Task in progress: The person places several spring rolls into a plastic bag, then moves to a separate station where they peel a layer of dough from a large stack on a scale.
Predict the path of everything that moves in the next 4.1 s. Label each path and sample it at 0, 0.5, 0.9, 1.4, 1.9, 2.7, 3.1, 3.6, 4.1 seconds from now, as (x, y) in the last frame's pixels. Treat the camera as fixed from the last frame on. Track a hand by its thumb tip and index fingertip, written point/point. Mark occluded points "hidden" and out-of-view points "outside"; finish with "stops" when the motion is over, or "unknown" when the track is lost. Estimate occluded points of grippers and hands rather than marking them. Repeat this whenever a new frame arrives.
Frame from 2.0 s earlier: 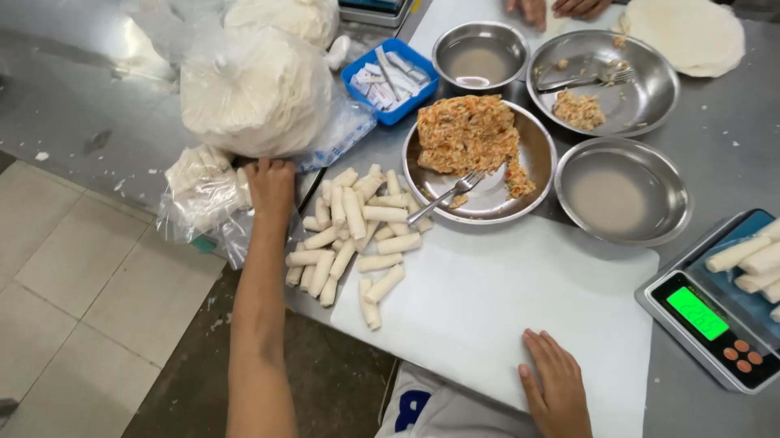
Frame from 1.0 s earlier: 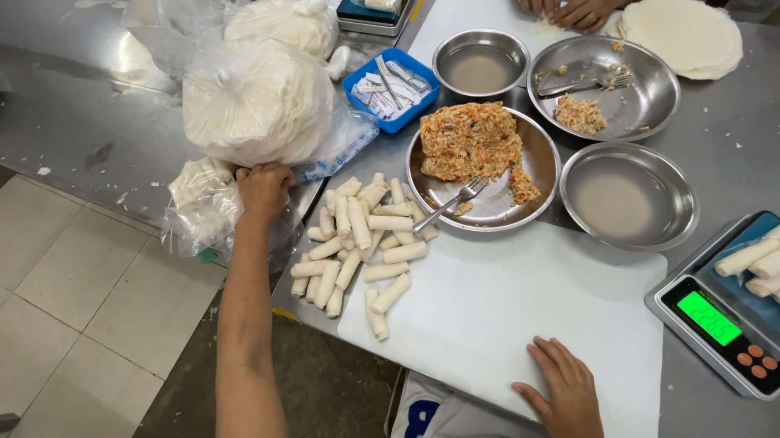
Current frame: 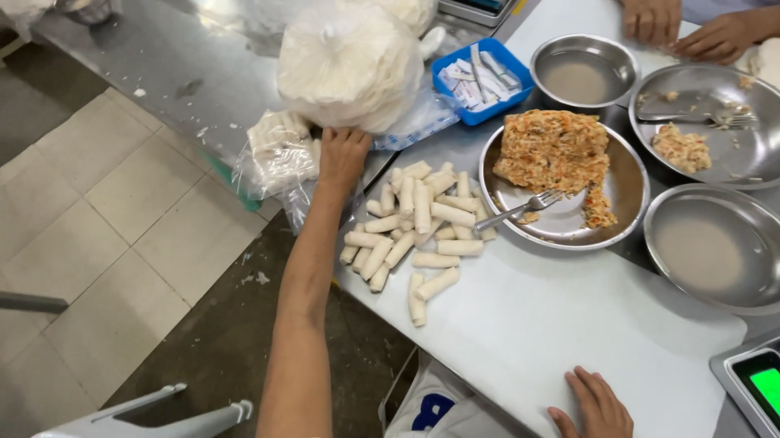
clear plastic bag: hidden hidden hidden (599, 356) (565, 352) (543, 326) (547, 341) (501, 366) (557, 357)
left hand: (355, 145)/(363, 148) (366, 152)/(382, 158) (525, 316)/(528, 333) (535, 386)/(529, 357) (532, 352)/(512, 363) (513, 365)/(494, 366) (513, 401)/(521, 395) (506, 339)/(518, 304) (423, 311)/(397, 296)
right hand: (552, 408)/(572, 373) (548, 379)/(559, 352) (483, 333)/(479, 327) (630, 394)/(623, 401) (532, 414)/(582, 419) (514, 389)/(511, 387) (516, 389)/(506, 381) (535, 388)/(561, 376) (520, 316)/(518, 301)

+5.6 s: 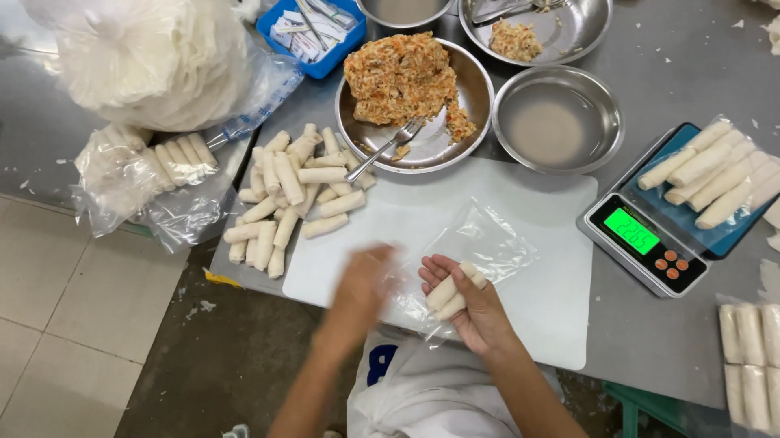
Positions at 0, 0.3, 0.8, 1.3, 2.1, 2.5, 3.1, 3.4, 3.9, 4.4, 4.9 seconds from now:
clear plastic bag: (469, 258) (469, 258) (469, 258) (469, 258) (469, 258) (469, 258) (469, 258) (469, 258) (469, 258) (466, 272) (449, 267)
spring roll: (461, 298) (454, 296) (458, 302) (469, 297) (474, 301) (475, 299) (484, 306) (483, 307) (484, 300) (402, 293) (424, 415)
spring roll: (448, 286) (439, 287) (442, 292) (452, 287) (460, 292) (462, 292) (473, 298) (470, 297) (470, 295) (386, 286) (423, 396)
spring roll: hidden (384, 251) (431, 279) (439, 279) (448, 286) (450, 284) (460, 291) (459, 291) (461, 290) (374, 280) (418, 380)
spring roll: (325, 225) (325, 225) (325, 225) (427, 254) (443, 279) (443, 276) (452, 282) (451, 282) (458, 283) (364, 272) (415, 364)
spring roll: (322, 175) (322, 175) (322, 175) (322, 175) (329, 203) (332, 218) (436, 271) (435, 272) (443, 278) (349, 267) (412, 351)
left hand: (398, 277)/(396, 247) (390, 267)/(377, 251) (438, 295)/(433, 264) (416, 274)/(412, 243) (339, 188)/(340, 168) (304, 185)/(345, 195) (441, 285)/(438, 255) (436, 271)/(434, 253) (464, 323)/(449, 257) (384, 308)/(345, 249) (403, 402)/(423, 341)
right hand: (456, 268)/(436, 258) (442, 267)/(425, 258) (437, 272)/(424, 265) (448, 269)/(437, 257) (448, 274)/(444, 268) (453, 273)/(445, 264) (465, 282)/(455, 265) (463, 281)/(453, 264) (471, 278)/(445, 249) (398, 340)/(413, 300) (429, 314)/(442, 334)

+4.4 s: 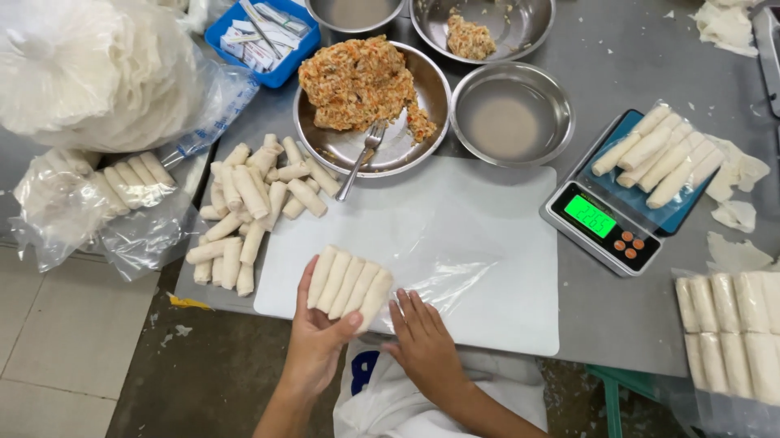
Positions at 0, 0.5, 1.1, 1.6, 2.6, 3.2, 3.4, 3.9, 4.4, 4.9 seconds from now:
clear plastic bag: (441, 270) (423, 267) (424, 252) (424, 263) (386, 259) (408, 306) (429, 307) (464, 300) (457, 299) (439, 295)
spring roll: (375, 298) (408, 419) (399, 387) (386, 322) hidden (454, 296) (473, 325) (510, 316) (503, 317) (488, 317)
spring roll: (361, 292) (406, 399) (396, 370) (378, 317) hidden (437, 289) (468, 311) (506, 301) (500, 303) (484, 304)
spring roll: (347, 287) (400, 383) (389, 357) (369, 313) hidden (423, 282) (461, 298) (503, 288) (495, 291) (478, 291)
spring roll: (334, 281) (393, 369) (379, 344) (356, 311) hidden (409, 276) (454, 286) (499, 276) (495, 279) (479, 279)
spring roll: (322, 276) (390, 355) (376, 332) (349, 307) hidden (397, 270) (446, 276) (491, 264) (485, 266) (468, 268)
spring roll: hidden hidden hidden hidden hidden hidden hidden (284, 154) (428, 150) (423, 196)
left hand: (358, 315)/(316, 259) (385, 408)/(403, 343) (380, 380)/(391, 327) (384, 340)/(355, 292) (408, 269)/(363, 230) (430, 299)/(400, 248) (441, 329)/(427, 268) (281, 162)/(279, 161) (425, 125)/(430, 154) (472, 121)/(481, 118)
right hand: (379, 345)/(390, 303) (407, 316)/(421, 335) (418, 316)/(412, 316) (399, 321)/(397, 342) (349, 328)/(335, 338) (485, 306)/(481, 258) (492, 303)/(463, 271) (531, 297)/(497, 267) (527, 299)/(504, 274) (523, 297)/(507, 272)

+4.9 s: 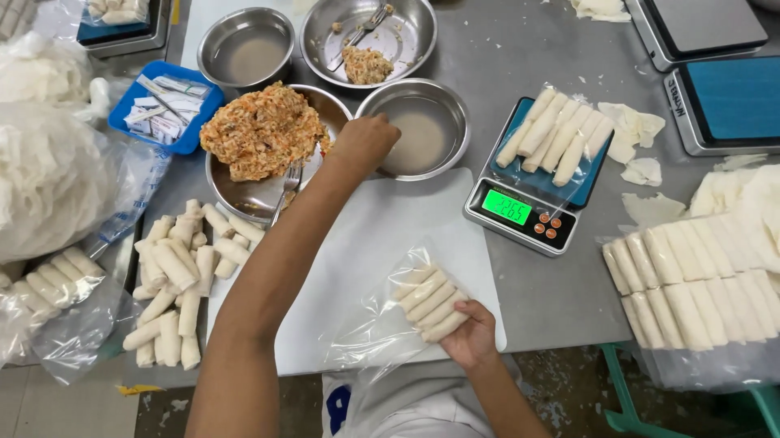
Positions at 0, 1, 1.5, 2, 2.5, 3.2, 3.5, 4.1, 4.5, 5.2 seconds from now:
clear plastic bag: (396, 314) (364, 325) (341, 363) (338, 350) (354, 340) (341, 353) (338, 346) (54, 349) (21, 320) (44, 317)
spring roll: (446, 324) (425, 337) (417, 332) (409, 327) (403, 323) hidden hidden hidden hidden hidden
spring roll: (440, 311) (419, 322) (408, 321) (399, 319) (390, 318) hidden hidden hidden hidden hidden
spring roll: (431, 301) (412, 309) (400, 311) (388, 313) (378, 315) hidden hidden hidden hidden hidden
spring roll: (423, 291) (405, 298) (391, 302) (378, 307) (367, 311) hidden hidden hidden hidden hidden
spring roll: (414, 281) (399, 285) (383, 292) (369, 299) (356, 305) hidden hidden hidden hidden hidden
spring roll: (334, 230) (349, 312) (343, 310) (338, 307) (345, 299) hidden hidden hidden hidden hidden
left hand: (378, 143)/(386, 138) (341, 349)/(339, 318) (356, 376)/(344, 342) (363, 371)/(349, 338) (377, 369)/(392, 352) (371, 367)/(375, 346) (389, 378)/(373, 366) (154, 325)/(87, 309) (80, 321)/(64, 316) (102, 251)/(107, 248)
right hand: (472, 297)/(457, 275) (445, 313)/(430, 269) (336, 330)/(338, 331) (351, 290)/(349, 280) (363, 431)/outside (341, 357)/(319, 305) (340, 366)/(324, 306) (425, 317)/(420, 296) stops

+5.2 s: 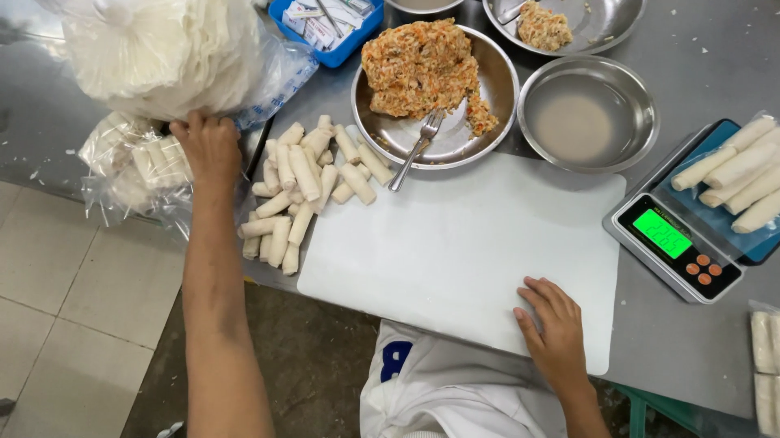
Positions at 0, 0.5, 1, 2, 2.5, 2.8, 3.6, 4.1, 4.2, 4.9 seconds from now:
clear plastic bag: hidden hidden (431, 253) (504, 268) (498, 257) (481, 282) (517, 269) stops
spring roll: hidden hidden hidden hidden hidden hidden (341, 193) (457, 263) (460, 261) (464, 254)
spring roll: hidden hidden hidden hidden hidden hidden (329, 184) (435, 259) (438, 270) (438, 266)
left hand: (225, 138)/(230, 137) (164, 118)/(183, 102) (450, 302)/(452, 306) (476, 299)/(469, 307) (447, 329)/(455, 311) (452, 247)/(466, 222) (333, 224)/(322, 201) (441, 295)/(419, 286) (432, 289)/(409, 290) (432, 290)/(416, 260)
right hand: (518, 312)/(519, 292) (520, 310)/(517, 293) (427, 327)/(438, 292) (500, 336)/(550, 322) (483, 309)/(478, 305) (440, 365)/(436, 360) (454, 298)/(448, 286) (453, 263)/(450, 255) (455, 253)/(457, 252) (453, 251)/(461, 255)

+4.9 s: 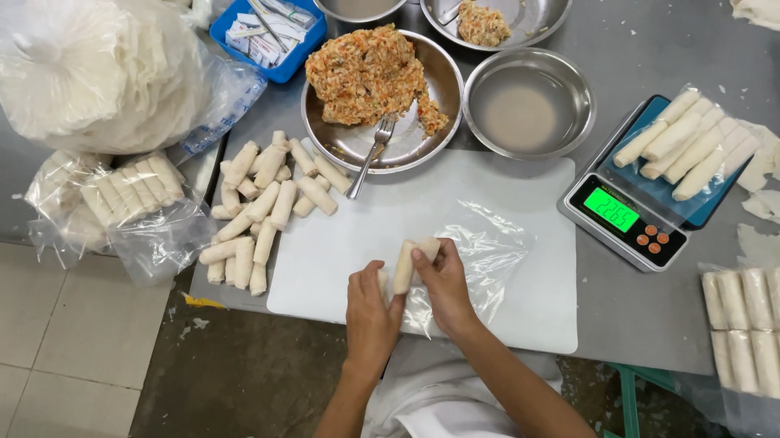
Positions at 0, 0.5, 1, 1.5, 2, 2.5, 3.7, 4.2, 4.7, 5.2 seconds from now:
spring roll: (428, 252) (422, 257) (449, 270) (458, 303) (456, 314) (480, 302) hidden (513, 304) (518, 294) (518, 299)
spring roll: (403, 266) (403, 260) (397, 270) (435, 305) (434, 306) (454, 303) hidden hidden hidden hidden
spring roll: (383, 283) (385, 274) (378, 282) (409, 306) (394, 324) (429, 331) (413, 284) (393, 287) (489, 287) (505, 291)
left hand: (401, 291)/(382, 263) (398, 275)/(394, 251) (406, 286)/(394, 256) (427, 319)/(430, 286) (428, 318)/(430, 290) (460, 329)/(453, 285) (433, 283)/(420, 255) (384, 258)/(409, 280) (490, 288)/(490, 257) (511, 322)/(507, 269)
right hand: (416, 250)/(426, 252) (411, 263)/(416, 258) (475, 250)/(441, 245) (464, 310)/(445, 279) (471, 315)/(445, 280) (475, 295)/(447, 279) (545, 283)/(524, 249) (535, 289)/(501, 289) (532, 289)/(508, 269) (523, 295)/(517, 282)

